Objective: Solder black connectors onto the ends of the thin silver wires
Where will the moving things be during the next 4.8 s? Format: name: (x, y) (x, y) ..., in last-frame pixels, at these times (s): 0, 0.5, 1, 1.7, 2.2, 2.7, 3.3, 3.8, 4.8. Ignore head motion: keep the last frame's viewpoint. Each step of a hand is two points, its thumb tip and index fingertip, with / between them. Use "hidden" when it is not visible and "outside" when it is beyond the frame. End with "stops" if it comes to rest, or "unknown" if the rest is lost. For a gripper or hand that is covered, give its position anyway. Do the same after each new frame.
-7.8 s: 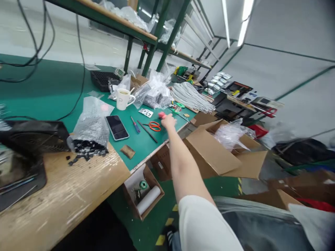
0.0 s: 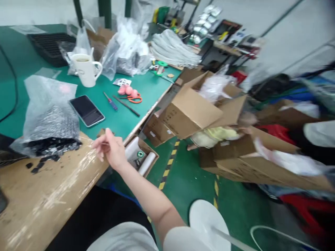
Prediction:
strand of solder wire: hidden hidden hidden (8, 245) (6, 242) (3, 242) outside (6, 240) outside
right hand: (107, 127)/(93, 148) (104, 125)/(90, 145) (90, 142)/(84, 161) outside outside outside outside outside outside

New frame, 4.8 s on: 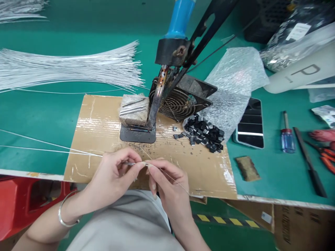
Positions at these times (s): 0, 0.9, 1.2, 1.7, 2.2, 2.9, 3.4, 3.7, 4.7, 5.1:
right hand: (150, 165)/(145, 165) (151, 166)/(146, 167) (152, 163)/(147, 166) (152, 162)/(148, 167) (155, 161)/(147, 158) (149, 162)/(146, 162) (150, 161)/(147, 164) (150, 161)/(149, 166) (152, 161)/(150, 164) (156, 160)/(149, 160)

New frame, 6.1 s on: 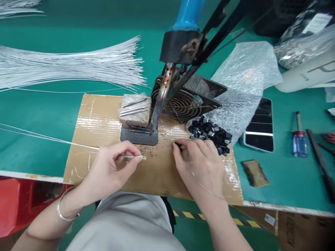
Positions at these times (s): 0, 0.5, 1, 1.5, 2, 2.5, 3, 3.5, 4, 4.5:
small silver metal tube: (131, 157) (130, 155) (130, 154) (129, 154) (129, 154) (129, 154) (129, 154) (130, 151) (131, 147) (132, 145)
pair of thin silver wires: (76, 144) (74, 144) (75, 143) (75, 143) (76, 140) (77, 140) (77, 140) (77, 139) (78, 137) (78, 136)
strand of solder wire: (194, 175) (202, 175) (186, 165) (175, 165) (172, 167) (172, 166) (172, 166) (173, 162) (176, 167) hidden
small black connector: (178, 146) (181, 145) (161, 155) (149, 154) (147, 154) (147, 154) (147, 154) (148, 151) (148, 145) (148, 143)
left hand: (139, 156)/(139, 162) (138, 154)/(138, 160) (139, 152)/(139, 157) (139, 152)/(140, 157) (141, 152)/(141, 158) (142, 153)/(142, 159) (143, 152)/(143, 160) (142, 149)/(142, 156) (142, 146)/(142, 151) (143, 143)/(142, 148)
right hand: (176, 142)/(176, 145) (183, 145)/(180, 145) (163, 153)/(162, 151) (152, 153)/(150, 152) (149, 154)/(147, 153) (149, 155)/(147, 152) (149, 155)/(147, 153) (175, 152)/(164, 138) (177, 161)/(172, 144) (171, 161)/(160, 153)

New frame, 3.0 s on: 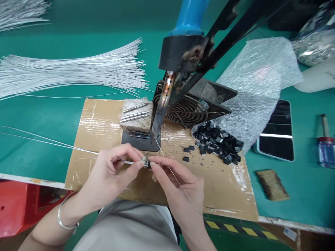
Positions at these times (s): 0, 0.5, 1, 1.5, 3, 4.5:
small silver metal tube: (130, 162) (131, 160) (131, 155) (132, 152) (133, 147) (133, 142)
pair of thin silver wires: (76, 149) (76, 147) (77, 144) (78, 143) (79, 140) (77, 137)
strand of solder wire: (176, 178) (177, 172) (180, 178) hidden (172, 170) (175, 168)
small black connector: (148, 165) (149, 161) (149, 155) (149, 152) (151, 146) (151, 140)
left hand: (144, 161)/(143, 170) (143, 157)/(143, 165) (144, 154)/(143, 159) (144, 151)/(143, 156) (145, 145)/(146, 151) (146, 142)/(147, 146)
right hand: (151, 163)/(148, 162) (179, 162)/(167, 146) (181, 171)/(175, 153) (174, 173)/(162, 164) (159, 160)/(165, 168) (162, 152)/(168, 163)

